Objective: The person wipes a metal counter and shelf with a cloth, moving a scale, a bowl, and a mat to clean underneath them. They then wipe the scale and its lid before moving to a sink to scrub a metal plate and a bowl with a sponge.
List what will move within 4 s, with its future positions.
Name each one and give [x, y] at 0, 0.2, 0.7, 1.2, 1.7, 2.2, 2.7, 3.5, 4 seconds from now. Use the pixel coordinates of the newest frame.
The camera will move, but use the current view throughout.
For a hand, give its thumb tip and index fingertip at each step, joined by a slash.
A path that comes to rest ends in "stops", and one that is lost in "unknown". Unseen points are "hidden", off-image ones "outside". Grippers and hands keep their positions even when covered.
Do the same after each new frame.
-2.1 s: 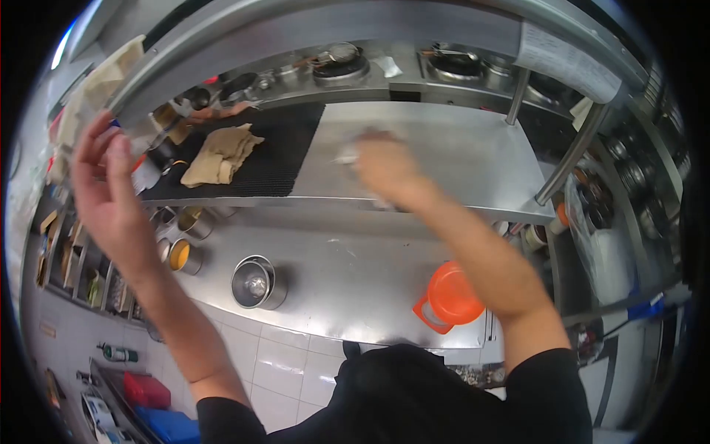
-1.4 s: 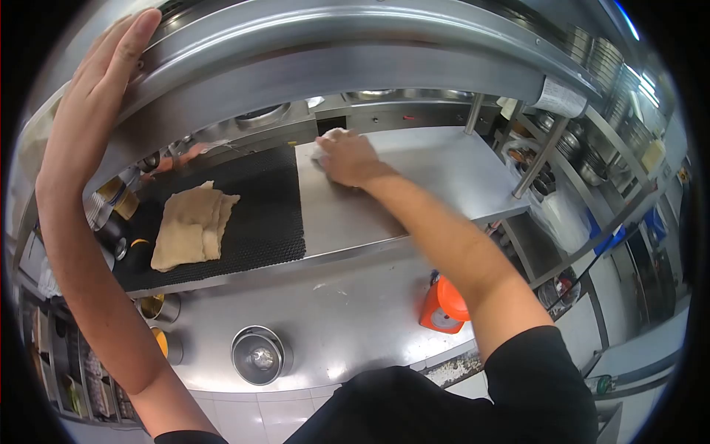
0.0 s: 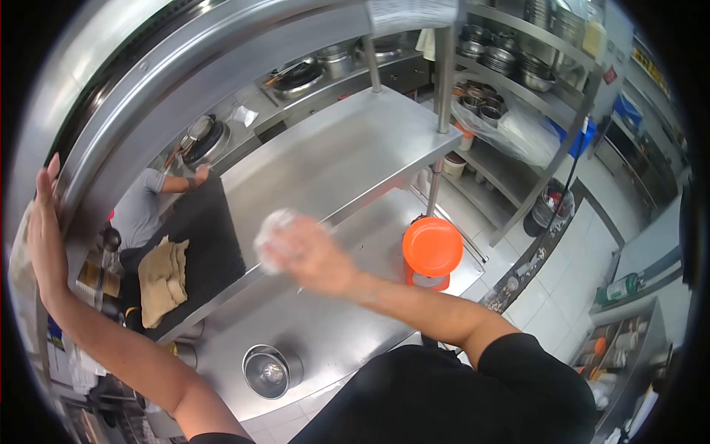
white cleaning cloth: [276, 239] [325, 214] [477, 107] [404, 90] [473, 70] [451, 112] [550, 16] outside [47, 254]
printed paper order slips: [413, 13] [413, 13] [413, 13] [413, 13] [413, 13] [413, 13] [422, 26] [216, 379] [213, 399]
left hand: [45, 172]/[50, 161] [43, 175]/[53, 164] [32, 170]/[51, 161] [36, 167]/[51, 158] [31, 172]/[36, 161] [423, 44]/[348, 38] [428, 26]/[421, 28] [211, 388]/[213, 374] [208, 408]/[227, 397]
right hand: [307, 250]/[286, 232] [342, 234]/[325, 207] [483, 106]/[482, 92] [411, 97]/[400, 92] [481, 72]/[469, 61] [445, 117]/[454, 103] [536, 11]/[550, 4] outside [62, 292]/[39, 287]

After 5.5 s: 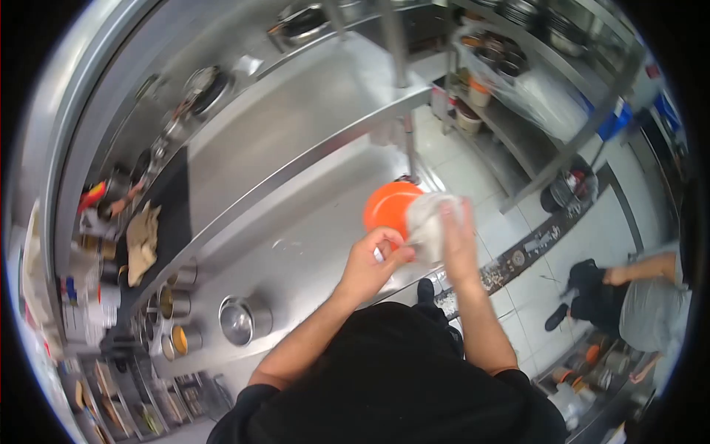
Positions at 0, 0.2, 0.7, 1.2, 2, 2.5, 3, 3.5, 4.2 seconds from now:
white cleaning cloth: [429, 222] [416, 207] [456, 162] [505, 157] [425, 162] [411, 177] [344, 202] [345, 206] [216, 261]
printed paper order slips: [379, 254] [407, 236] [482, 185] [505, 206] [634, 235] hidden hidden hidden hidden
left hand: [406, 253]/[399, 236] [425, 235]/[414, 211] [456, 168]/[469, 157] [491, 159]/[506, 138] [401, 171]/[413, 137] [370, 182]/[395, 149] [303, 210]/[330, 176] [373, 228]/[359, 205] [50, 326]/[42, 322]
right hand: [445, 204]/[442, 196] [436, 231]/[420, 203] [467, 220]/[486, 181] [506, 205]/[509, 189] [649, 240]/[634, 230] unknown

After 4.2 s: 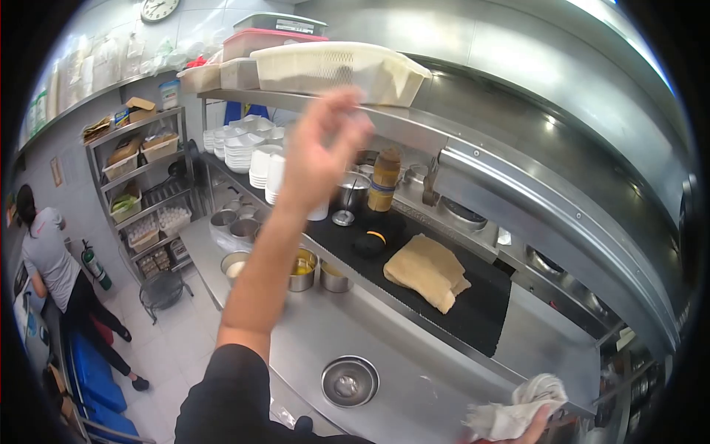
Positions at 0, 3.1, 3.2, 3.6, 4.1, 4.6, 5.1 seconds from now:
white cleaning cloth: [521, 408] hidden hidden [514, 139] [292, 91] [585, 211] [433, 122]
cream perforated plastic basket: [338, 72] hidden hidden [336, 28] [351, 23] [349, 69] [345, 80]

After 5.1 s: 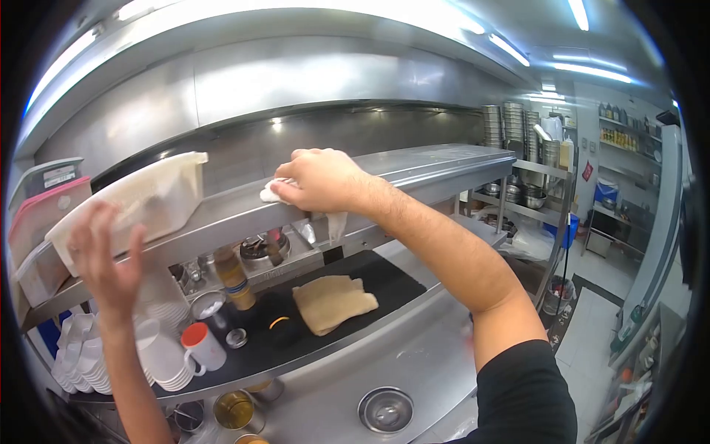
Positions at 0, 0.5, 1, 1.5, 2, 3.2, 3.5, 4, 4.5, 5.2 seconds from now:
white cleaning cloth: [280, 192] [509, 148] [318, 127] [345, 160] [428, 113] [463, 121] [362, 166] [526, 152] [438, 155] [474, 120]
left hand: [140, 228]/[115, 200] [259, 226]/[260, 188] [243, 222]/[249, 204] [236, 224]/[241, 206] [239, 221]/[244, 206] [239, 215]/[238, 207] [226, 224]/[225, 211] [217, 226]/[220, 211] [203, 234]/[205, 217] [240, 214]/[237, 201]
right hand: [287, 187]/[291, 178] [508, 142]/[511, 143] [321, 115]/[315, 115] [355, 156]/[348, 156] [428, 109]/[429, 106] [463, 119]/[463, 115] [370, 158]/[360, 164] [522, 147]/[525, 147] [452, 151]/[448, 152] [483, 115]/[478, 115]

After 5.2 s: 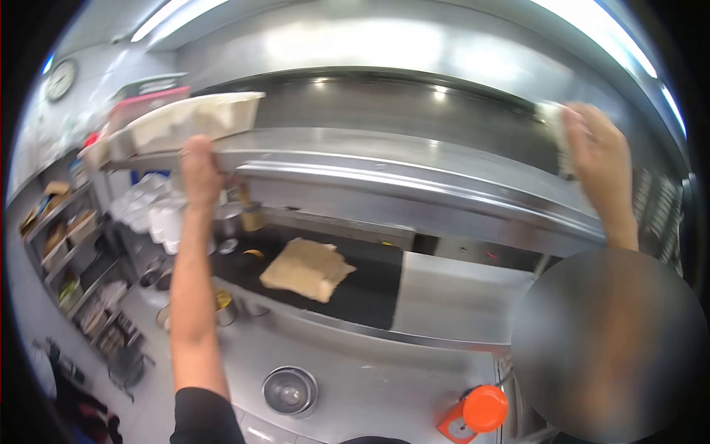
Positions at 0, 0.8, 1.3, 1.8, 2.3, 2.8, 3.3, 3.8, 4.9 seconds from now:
white cleaning cloth: [555, 125] [627, 238] [629, 172] [495, 159] [565, 184] [610, 207] [566, 293] [563, 329] [479, 395]
left hand: [213, 152]/[211, 142] [194, 161]/[200, 139] [455, 205]/[456, 145] [495, 226]/[473, 161] [488, 217]/[472, 167] [463, 203]/[451, 163] [451, 192]/[432, 161] [427, 179]/[399, 147] [472, 390]/[477, 395]
right hand: [569, 118]/[567, 119] [623, 243]/[628, 234] [635, 164]/[629, 161] [503, 161]/[489, 149] [600, 216]/[593, 213] [618, 210]/[607, 202] [572, 275]/[568, 268] [565, 324]/[560, 317] [478, 405]/[485, 390]

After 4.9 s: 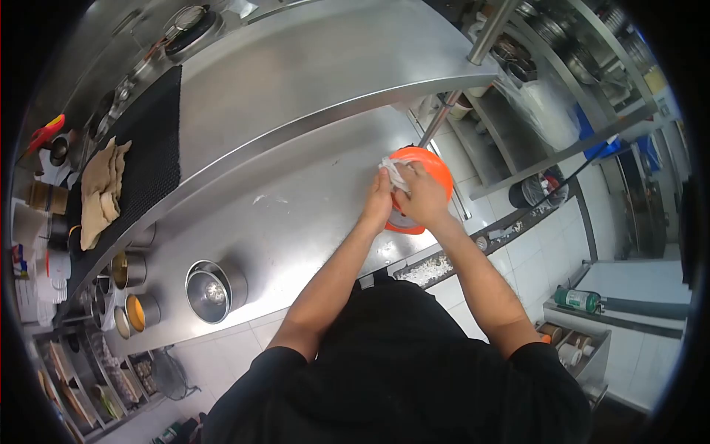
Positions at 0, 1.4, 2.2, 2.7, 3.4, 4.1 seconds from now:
white cleaning cloth: [395, 175] [405, 211] [437, 214] [493, 142] [451, 197] [478, 162]
round orange scale pan: [423, 180] [423, 180] [413, 185] [425, 185] [424, 204] [456, 218]
left hand: [384, 169]/[398, 171] [383, 170]/[396, 175] [387, 171]/[393, 173] [404, 165]/[404, 163] [406, 185]/[398, 178] [451, 170]/[447, 156]
right hand: [401, 191]/[401, 166] [412, 215]/[410, 201] [445, 217]/[445, 205] [497, 154]/[494, 136] [449, 176]/[439, 159] [479, 176]/[478, 152]

